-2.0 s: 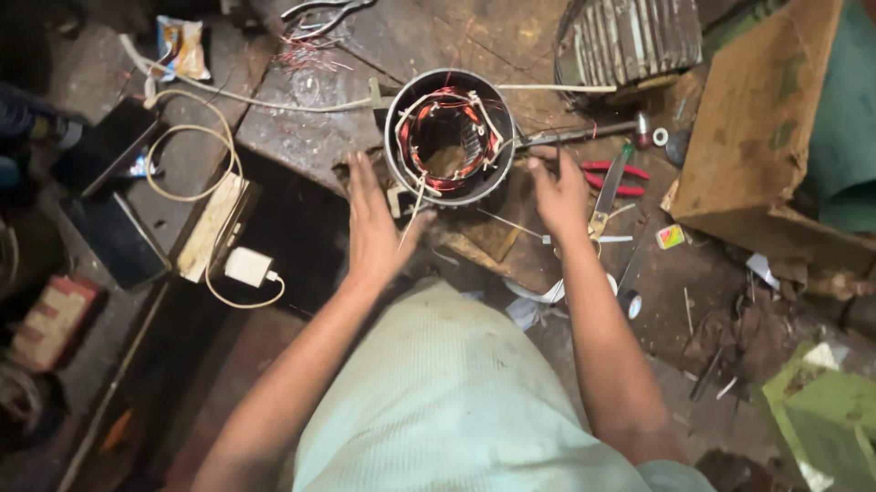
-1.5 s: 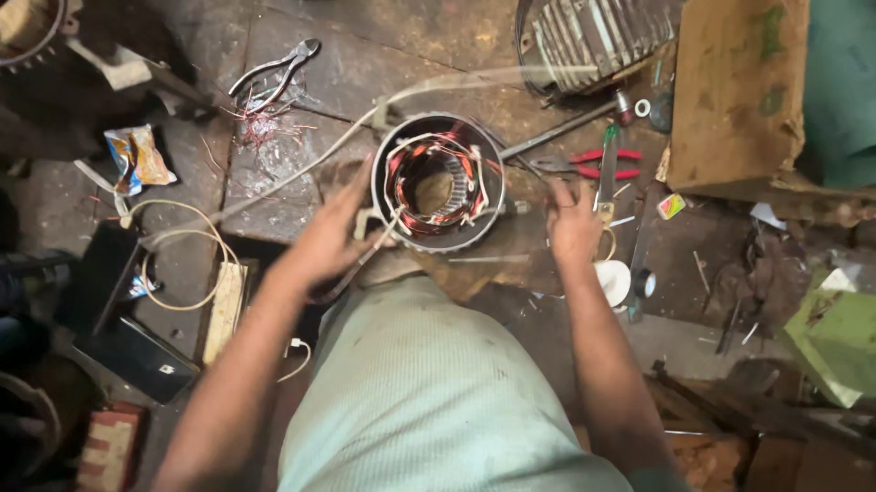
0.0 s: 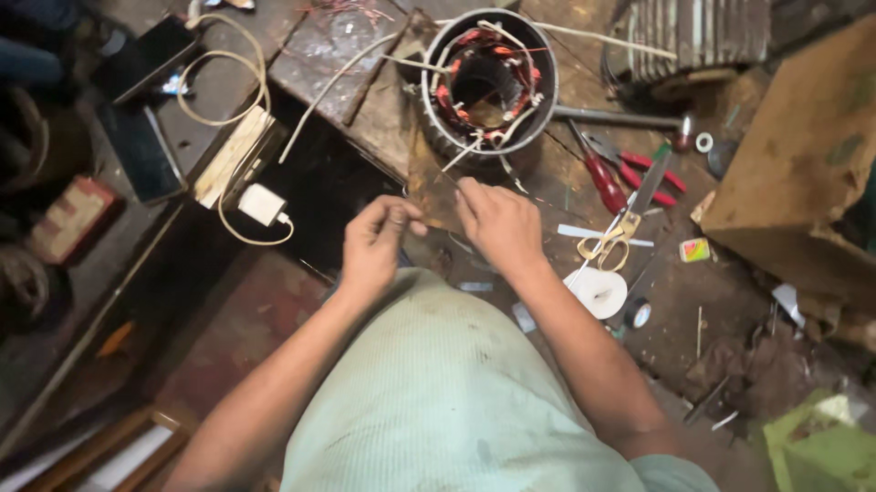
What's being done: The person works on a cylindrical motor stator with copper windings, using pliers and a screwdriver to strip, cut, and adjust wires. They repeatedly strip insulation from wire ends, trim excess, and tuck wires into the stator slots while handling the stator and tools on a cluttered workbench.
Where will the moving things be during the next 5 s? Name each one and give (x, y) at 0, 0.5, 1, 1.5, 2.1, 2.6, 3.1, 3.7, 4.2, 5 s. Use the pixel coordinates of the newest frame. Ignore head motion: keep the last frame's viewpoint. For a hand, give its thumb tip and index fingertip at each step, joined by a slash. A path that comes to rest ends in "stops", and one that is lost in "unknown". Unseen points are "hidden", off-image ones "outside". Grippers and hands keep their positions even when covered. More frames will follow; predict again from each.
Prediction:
flat gray metal scraping blade: hidden (458, 177) (443, 198) (428, 221) (453, 170) (438, 196) (422, 222) hidden hidden hidden
left hand: (402, 208)/(415, 214) (419, 212)/(427, 212) (399, 189)/(396, 174) (404, 238)/(409, 220) (402, 234)/(404, 226) (403, 228)/(410, 211) (396, 233)/(398, 221) (413, 226)/(416, 206) (403, 235)/(408, 217) (406, 240)/(411, 225)
right hand: (452, 202)/(460, 200) (457, 205)/(463, 200) (458, 215)/(467, 202) (443, 222)/(456, 219) (456, 205)/(471, 210) (452, 207)/(457, 194) (436, 221)/(450, 221) (475, 195)/(484, 188) (449, 210)/(462, 206) (448, 218)/(460, 214)

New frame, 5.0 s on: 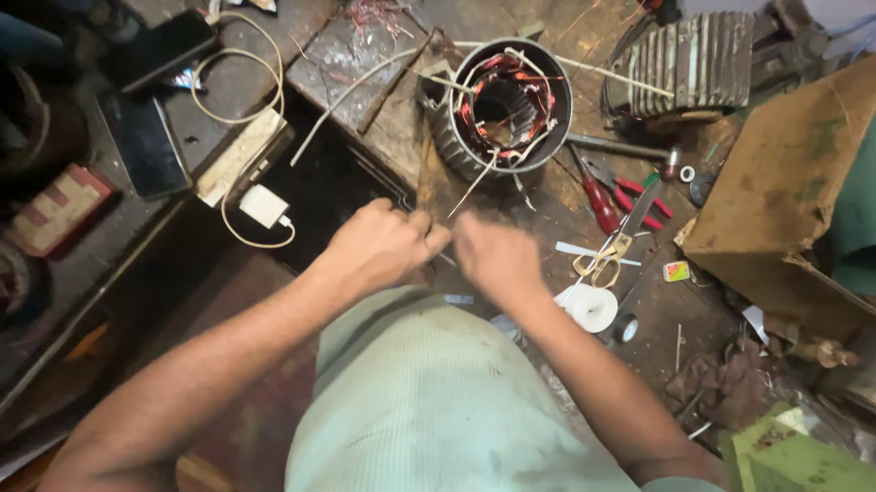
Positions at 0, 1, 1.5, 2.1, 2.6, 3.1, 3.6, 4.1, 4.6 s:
flat gray metal scraping blade: hidden hidden hidden hidden hidden hidden (435, 231) (469, 186) hidden
left hand: (422, 251)/(428, 237) (423, 254)/(434, 229) (418, 255)/(423, 233) (416, 241)/(429, 221) (417, 246)/(421, 232) (417, 250)/(430, 230) (421, 246)/(420, 235) (415, 248)/(427, 225) (446, 229)/(445, 221)
right hand: (459, 232)/(471, 229) (463, 224)/(472, 220) (451, 237)/(463, 230) (477, 219)/(487, 218) (446, 234)/(458, 230) (468, 230)/(479, 226) (440, 242)/(450, 238) (459, 218)/(474, 221) (461, 219)/(474, 217)

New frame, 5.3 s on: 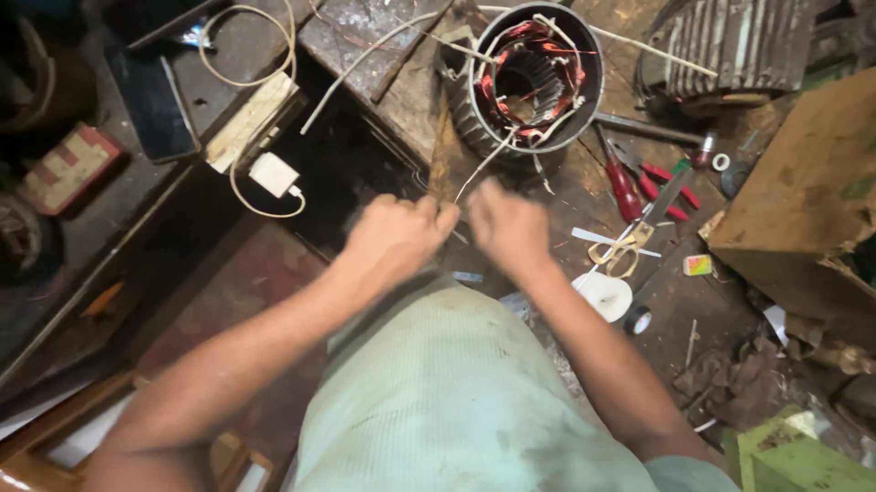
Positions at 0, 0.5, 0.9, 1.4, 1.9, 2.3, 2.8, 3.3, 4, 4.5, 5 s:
cylindrical motor stator with copper windings: (532, 79) (532, 79) (532, 79) (532, 79) (535, 89) (528, 100) (544, 100) stops
flat gray metal scraping blade: hidden hidden hidden (563, 201) (623, 147) stops
left hand: (431, 231)/(434, 220) (430, 237)/(444, 209) (419, 230)/(430, 215) (407, 113)/(409, 16) (460, 118)/(478, 38) (486, 181)/(449, 130) (496, 212)/(524, 194) (567, 167)/(562, 149) (553, 181)/(577, 163) (555, 185)/(572, 175) (559, 185)/(572, 175)
right hand: (468, 202)/(482, 206) (485, 202)/(501, 206) (466, 195)/(477, 198) (556, 203)/(551, 209) (501, 172)/(602, 153) (557, 135)/(604, 77) (635, 163)/(616, 161) (569, 199)/(566, 198) (541, 209)/(557, 205) (535, 214)/(570, 206) (563, 199)/(577, 194)

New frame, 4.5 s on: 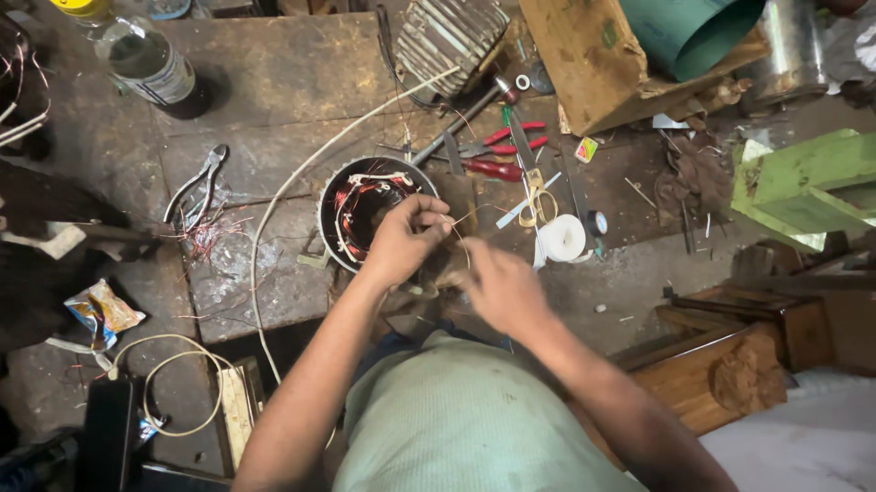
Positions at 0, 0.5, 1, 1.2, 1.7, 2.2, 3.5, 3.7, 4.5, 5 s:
left hand: (444, 229)/(446, 210) (447, 230)/(446, 215) (446, 234)/(438, 218) (447, 225)/(435, 211) (444, 228)/(434, 219) (437, 227)/(426, 220) (431, 226)/(421, 225) (430, 224)/(423, 222) (441, 226)/(427, 220) (444, 229)/(432, 222)
right hand: (455, 270)/(467, 240) (458, 234)/(462, 221) (478, 250)/(461, 225) (463, 249)/(452, 231) (478, 252)/(466, 232) (463, 234)/(463, 236) (493, 273)/(488, 256) (479, 267)/(457, 232) (480, 236)/(481, 229) (476, 233)/(465, 230)

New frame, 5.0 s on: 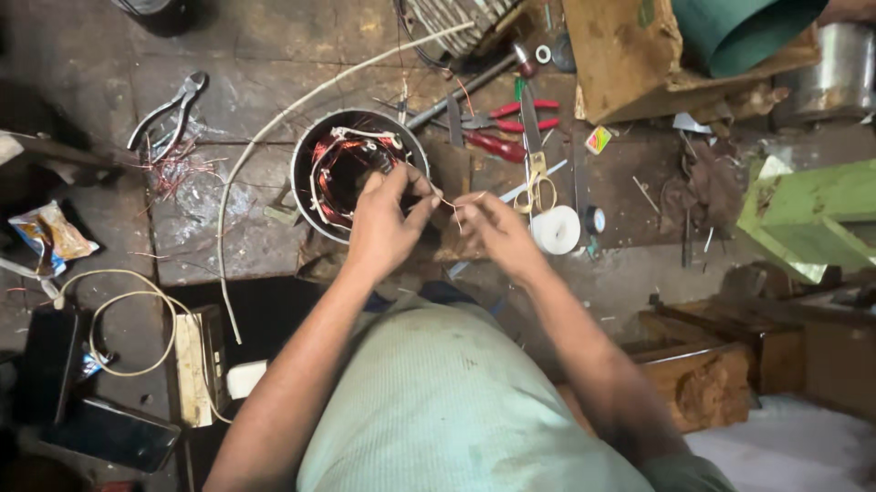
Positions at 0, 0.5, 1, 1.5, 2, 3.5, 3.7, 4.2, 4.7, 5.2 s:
red-handled pliers: (506, 118) (499, 113) (588, 47) (506, 179) (455, 190) (504, 191) (511, 202) (513, 223) (491, 242) (486, 263)
left hand: (433, 202)/(420, 193) (434, 223)/(419, 221) (437, 200)/(450, 196) (441, 218)/(429, 213) (438, 221)/(426, 212) (353, 281)/(341, 274) (258, 251)/(235, 250) (381, 215)/(369, 212) (434, 195)/(414, 192) (437, 189)/(420, 196)
right hand: (468, 211)/(457, 207) (491, 117)/(480, 92) (595, 35)/(606, 11) (515, 201)/(504, 190) (466, 210)/(430, 190) (506, 208)/(497, 189) (518, 222)/(508, 193) (509, 242)/(515, 227) (494, 262)/(506, 249) (487, 295)/(477, 250)

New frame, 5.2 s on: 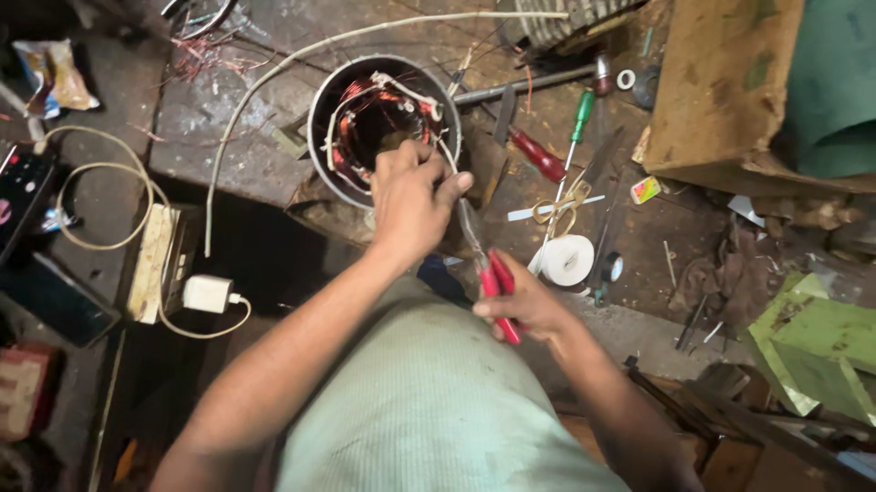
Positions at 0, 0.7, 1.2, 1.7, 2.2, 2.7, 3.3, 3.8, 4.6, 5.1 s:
cylindrical motor stator with copper windings: (385, 133) (385, 133) (385, 133) (385, 133) (385, 133) (385, 133) (382, 131) (368, 106) (364, 112) (364, 112)
red-handled pliers: (489, 272) (503, 252) (493, 247) (500, 227) (501, 245) (492, 259) (557, 184) (558, 144) stops
left hand: (468, 180)/(448, 180) (467, 171)/(449, 170) (465, 169)/(446, 168) (463, 165)/(446, 161) (461, 167)/(444, 165) (463, 170)/(444, 169) (384, 185)/(317, 163) (317, 135)/(271, 100) (425, 197)/(399, 184) (418, 186)/(407, 183)
right hand: (477, 305)/(485, 255) (499, 269)/(504, 261) (481, 268)/(486, 245) (499, 250)/(513, 218) (492, 264)/(503, 255) (484, 264)/(479, 264) (550, 202)/(569, 191) (547, 163)/(566, 142) (427, 183)/(406, 165) (431, 169)/(427, 168)

